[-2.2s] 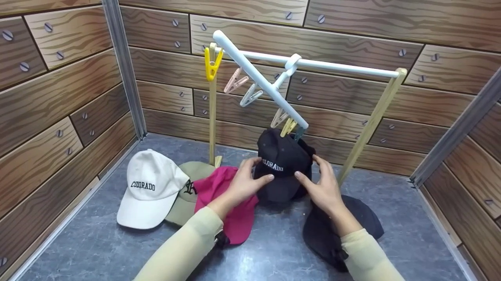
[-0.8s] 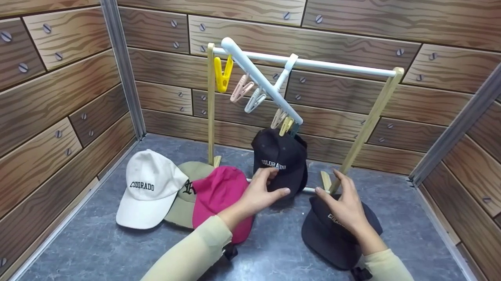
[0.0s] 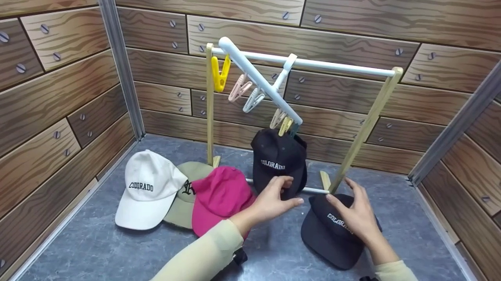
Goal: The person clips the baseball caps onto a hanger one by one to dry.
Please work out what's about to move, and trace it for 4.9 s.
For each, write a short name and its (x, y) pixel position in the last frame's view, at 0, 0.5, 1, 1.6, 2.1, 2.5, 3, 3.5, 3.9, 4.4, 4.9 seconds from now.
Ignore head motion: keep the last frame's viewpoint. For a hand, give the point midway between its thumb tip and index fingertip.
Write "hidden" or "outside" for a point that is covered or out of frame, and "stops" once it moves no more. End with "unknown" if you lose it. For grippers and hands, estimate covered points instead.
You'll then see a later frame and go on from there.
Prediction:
left hand: (303, 192) (311, 197) (319, 205) (324, 210) (330, 213) (335, 216) (339, 217) (342, 218) (342, 220) (340, 221) (337, 222)
right hand: (342, 189) (350, 193) (355, 194) (359, 196) (362, 197) (363, 198) (365, 200) (366, 201) (366, 203) (363, 206) (361, 209)

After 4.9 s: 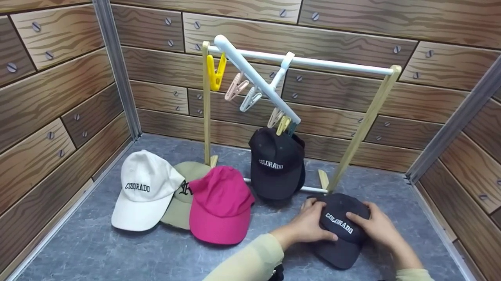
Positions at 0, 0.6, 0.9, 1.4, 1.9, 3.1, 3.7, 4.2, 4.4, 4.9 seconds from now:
dark navy COLORADO baseball cap: (339, 229) (339, 229) (338, 230) (338, 229) (338, 228) (336, 230) (335, 231) (332, 234) stops
left hand: (336, 221) (335, 221) (334, 221) (333, 220) (332, 217) (335, 206) (336, 203) (331, 206) (330, 209) (329, 211)
right hand: (359, 208) (358, 209) (358, 209) (357, 210) (356, 207) (354, 205) (351, 205) (348, 207) (346, 208) (343, 209)

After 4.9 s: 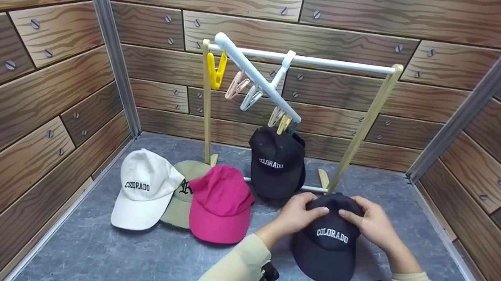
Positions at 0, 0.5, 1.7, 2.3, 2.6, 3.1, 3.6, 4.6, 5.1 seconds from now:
dark navy COLORADO baseball cap: (330, 237) (327, 238) (313, 235) (304, 230) (303, 227) (297, 222) (292, 219) (285, 215) (282, 212)
left hand: (329, 210) (326, 211) (315, 207) (307, 202) (304, 199) (299, 194) (295, 192) (288, 186) (285, 183)
right hand: (344, 208) (341, 209) (331, 208) (325, 203) (323, 201) (318, 197) (314, 194) (308, 189) (305, 188)

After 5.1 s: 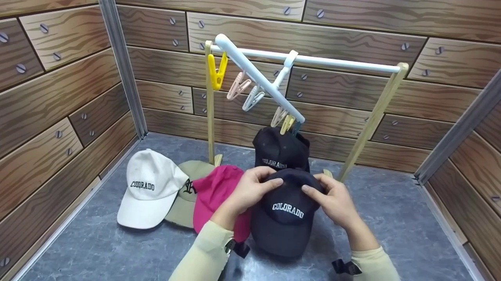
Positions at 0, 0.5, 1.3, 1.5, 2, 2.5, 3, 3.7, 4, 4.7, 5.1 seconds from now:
dark navy COLORADO baseball cap: (285, 212) (280, 209) (275, 205) (273, 205) (271, 204) (269, 202) (267, 201) (270, 198) (271, 193) (270, 186) (269, 183)
left hand: (288, 183) (284, 179) (277, 175) (276, 174) (274, 173) (272, 172) (269, 171) (271, 168) (272, 164) (271, 157) (270, 154)
right hand: (309, 188) (304, 185) (298, 181) (297, 180) (294, 179) (293, 178) (290, 176) (293, 172) (294, 167) (293, 161) (292, 159)

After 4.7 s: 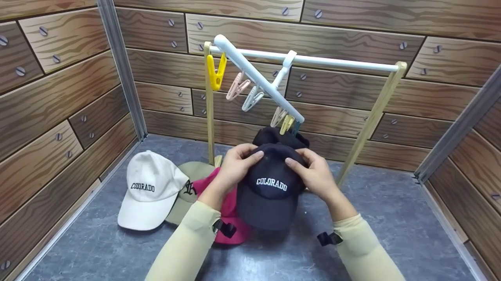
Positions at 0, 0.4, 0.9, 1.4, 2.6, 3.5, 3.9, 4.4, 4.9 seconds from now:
dark navy COLORADO baseball cap: (270, 187) (269, 184) (267, 180) (265, 176) (261, 171) stops
left hand: (271, 157) (270, 154) (267, 151) (265, 148) (261, 141) stops
right hand: (293, 161) (292, 159) (289, 156) (287, 152) (283, 141) (280, 123) (280, 120) stops

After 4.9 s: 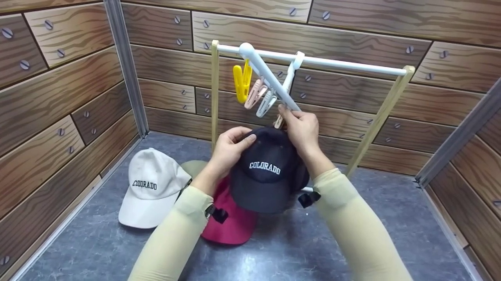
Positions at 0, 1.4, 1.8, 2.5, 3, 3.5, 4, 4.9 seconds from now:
dark navy COLORADO baseball cap: (264, 170) (266, 168) (270, 167) (272, 166) (275, 167) (276, 167) (276, 168) (285, 167)
pale blue hanger with clips: (273, 84) (280, 85) (283, 85) (286, 85) (286, 85) (284, 85) (290, 87) (299, 87)
right hand: (286, 119) (291, 121) (292, 122) (294, 122) (293, 122) (291, 121) (291, 125) (307, 134)

